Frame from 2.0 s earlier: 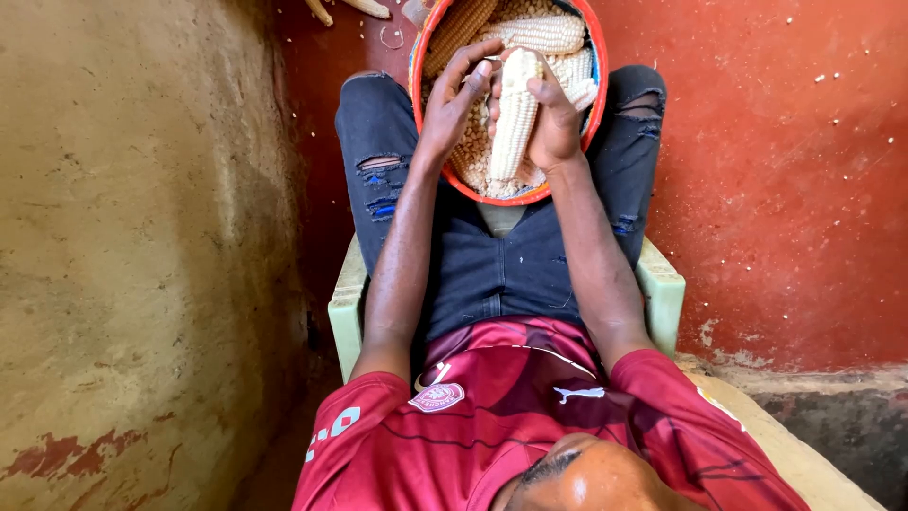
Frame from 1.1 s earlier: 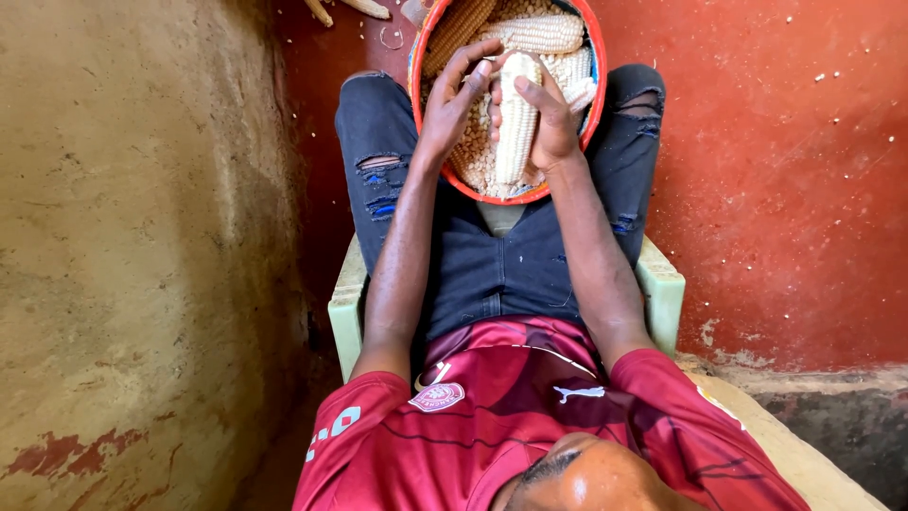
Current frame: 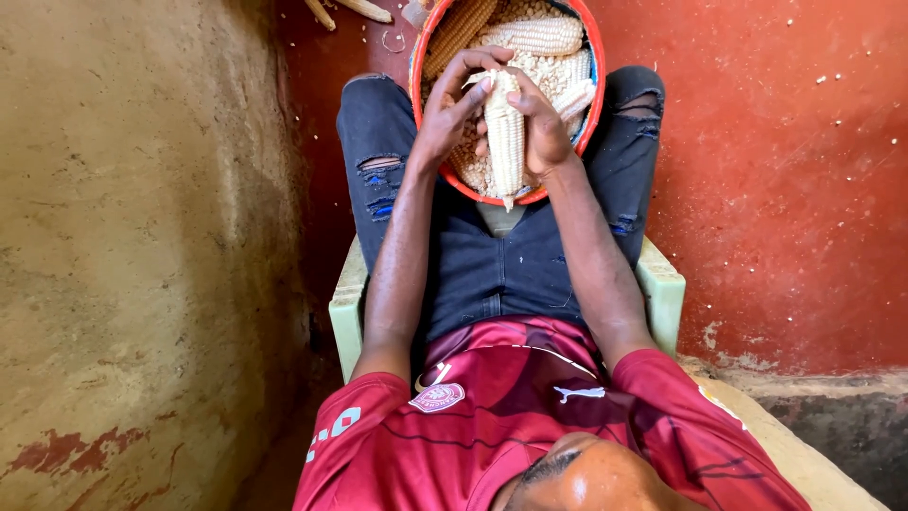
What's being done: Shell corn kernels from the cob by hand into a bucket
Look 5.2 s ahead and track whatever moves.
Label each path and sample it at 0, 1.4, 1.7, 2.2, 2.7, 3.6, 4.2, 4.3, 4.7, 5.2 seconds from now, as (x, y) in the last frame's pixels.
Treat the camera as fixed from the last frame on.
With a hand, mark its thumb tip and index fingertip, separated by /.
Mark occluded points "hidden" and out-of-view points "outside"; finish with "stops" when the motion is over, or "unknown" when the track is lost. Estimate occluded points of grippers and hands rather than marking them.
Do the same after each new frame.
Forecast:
white corn cob: (505, 135) (499, 158) (498, 159) (497, 158) (496, 149) (500, 124) (508, 126) (513, 127) (512, 123) (509, 138)
left hand: (492, 83)/(499, 72) (501, 69)/(509, 95) (500, 68)/(511, 96) (496, 65)/(507, 97) (489, 63)/(502, 83) (460, 50)/(481, 45) (462, 54)/(478, 47) (463, 53)/(479, 46) (469, 59)/(484, 50) (497, 85)/(521, 68)
right hand: (507, 97)/(492, 70) (477, 105)/(469, 96) (487, 102)/(474, 107) (491, 97)/(485, 120) (486, 112)/(471, 90) (512, 86)/(494, 61) (512, 93)/(499, 61) (512, 91)/(504, 64) (514, 95)/(500, 64) (508, 102)/(490, 87)

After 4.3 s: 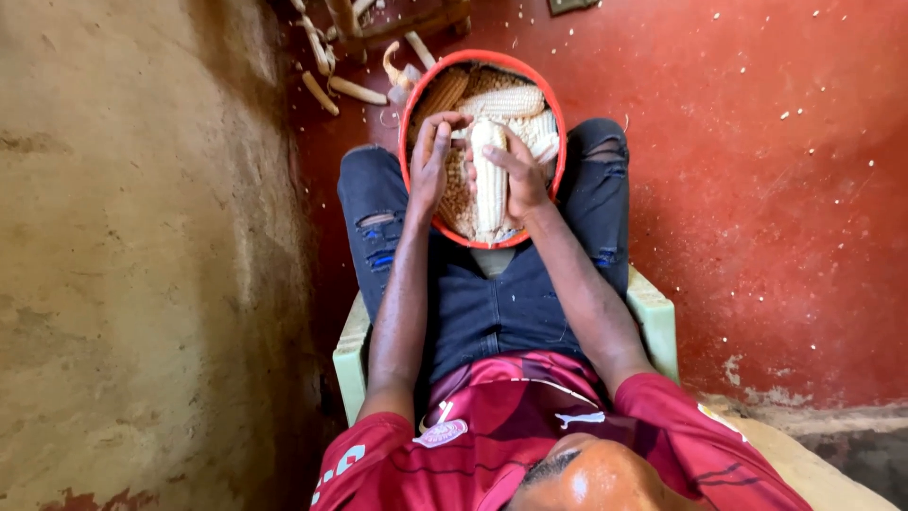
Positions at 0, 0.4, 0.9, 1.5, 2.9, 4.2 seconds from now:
white corn cob: (490, 176) (488, 173) (486, 185) (476, 179) (471, 174) (481, 179)
left hand: (441, 120)/(455, 113) (445, 124)/(458, 116) (467, 141)/(489, 127) (455, 136)/(460, 135) (463, 142)/(453, 130) (463, 143)/(480, 128)
right hand: (484, 146)/(477, 125) (485, 149)/(472, 125) (481, 155)/(466, 145) (474, 152)/(459, 144) (472, 148)/(456, 130) (469, 156)/(466, 145)

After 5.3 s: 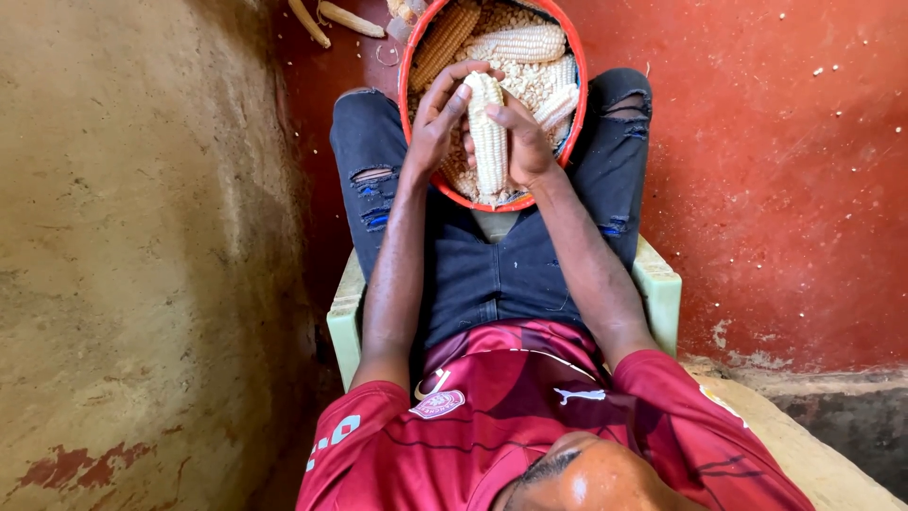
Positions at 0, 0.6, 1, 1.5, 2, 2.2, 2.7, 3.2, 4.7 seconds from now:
left hand: (469, 90)/(486, 69) (471, 92)/(482, 74) (465, 93)/(474, 72) (464, 91)/(472, 69) (466, 88)/(473, 68) (467, 92)/(474, 66) (477, 94)/(479, 62) (476, 94)/(478, 63) (471, 97)/(464, 58)
right hand: (489, 108)/(475, 95) (473, 110)/(469, 90) (493, 97)/(467, 89) (484, 109)/(467, 85) (479, 115)/(469, 83) (482, 115)/(470, 88) (493, 103)/(487, 83) (494, 106)/(489, 83) (482, 108)/(467, 79)

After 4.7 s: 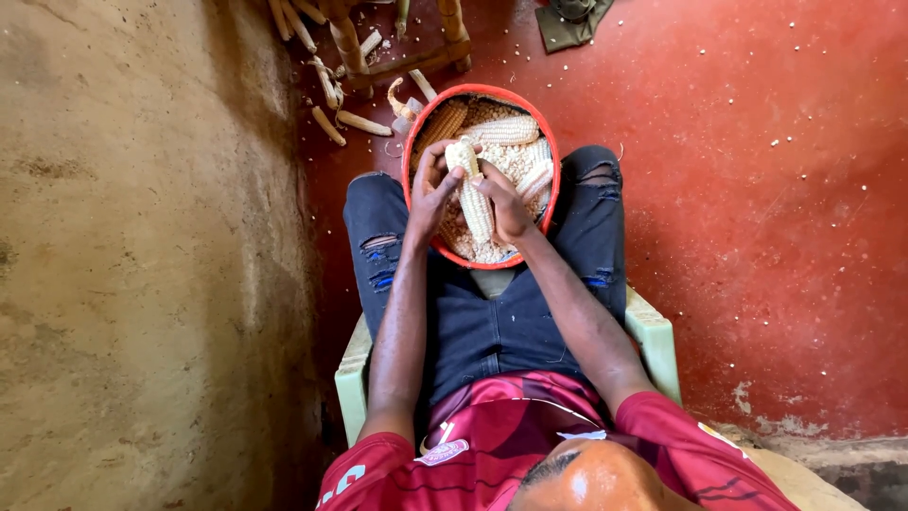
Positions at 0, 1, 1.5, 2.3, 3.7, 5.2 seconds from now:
left hand: (462, 170)/(456, 141) (455, 168)/(457, 142) (457, 167)/(463, 146) (466, 170)/(471, 149) (465, 168)/(467, 144) (463, 172)/(450, 163)
right hand: (473, 179)/(460, 158) (474, 182)/(462, 163) (477, 180)/(465, 160) (477, 178)/(473, 156) (481, 177)/(473, 151) (475, 179)/(459, 181)

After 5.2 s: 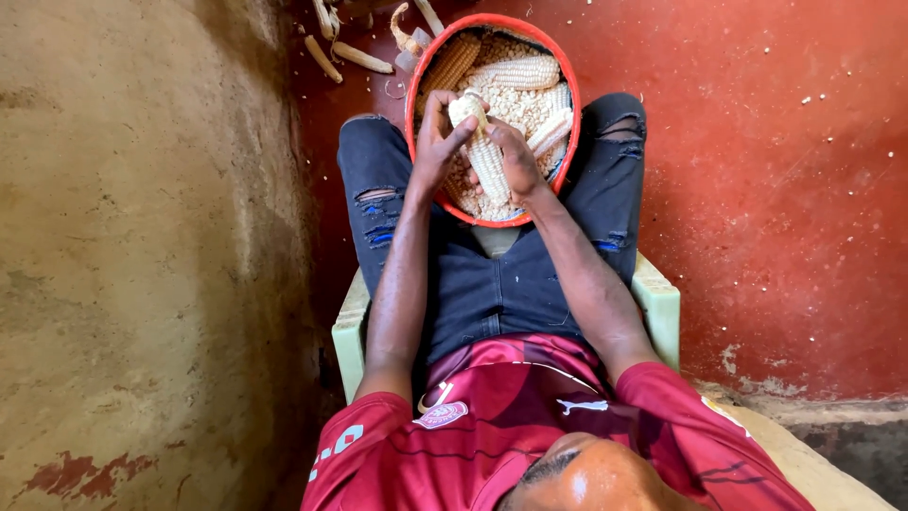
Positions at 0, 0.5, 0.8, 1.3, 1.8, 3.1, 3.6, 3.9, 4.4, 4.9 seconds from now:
white corn cob: (481, 149) (478, 146) (472, 144) (470, 147) (478, 153) (501, 123) (500, 129) (497, 126) (489, 124) (455, 123)
left hand: (473, 119)/(459, 107) (472, 112)/(450, 104) (464, 108)/(444, 102) (460, 105)/(442, 99) (474, 114)/(448, 106) (460, 101)/(467, 87) (464, 104)/(467, 89) (467, 105)/(472, 90) (474, 122)/(480, 87) (460, 115)/(461, 89)
right hand: (486, 127)/(467, 129) (487, 123)/(463, 115) (485, 120)/(469, 106) (478, 125)/(459, 108) (484, 124)/(467, 131) (488, 113)/(490, 92) (482, 121)/(486, 100) (486, 113)/(486, 92) (490, 108)/(486, 84) (502, 94)/(484, 79)

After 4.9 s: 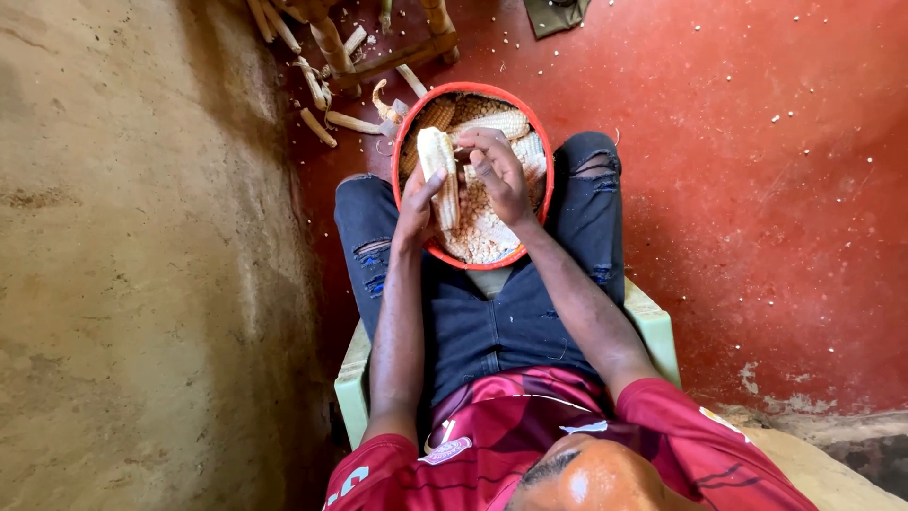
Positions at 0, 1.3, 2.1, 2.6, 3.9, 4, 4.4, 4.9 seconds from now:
white corn cob: (440, 177) (428, 184) (430, 181) (424, 182) (471, 177) stops
left hand: (443, 170)/(443, 147) (449, 169)/(435, 151) (439, 184)/(432, 149) (411, 161)/(433, 150) (447, 170)/(451, 146) (444, 168)/(448, 145) (451, 171)/(454, 149) (451, 172)/(453, 149)
right hand: (476, 151)/(460, 139) (459, 160)/(454, 153) (461, 159)/(456, 154) (449, 172)/(451, 173) (465, 176)/(459, 150) (464, 182)/(456, 150) (471, 170)/(456, 155) (472, 172)/(455, 156)

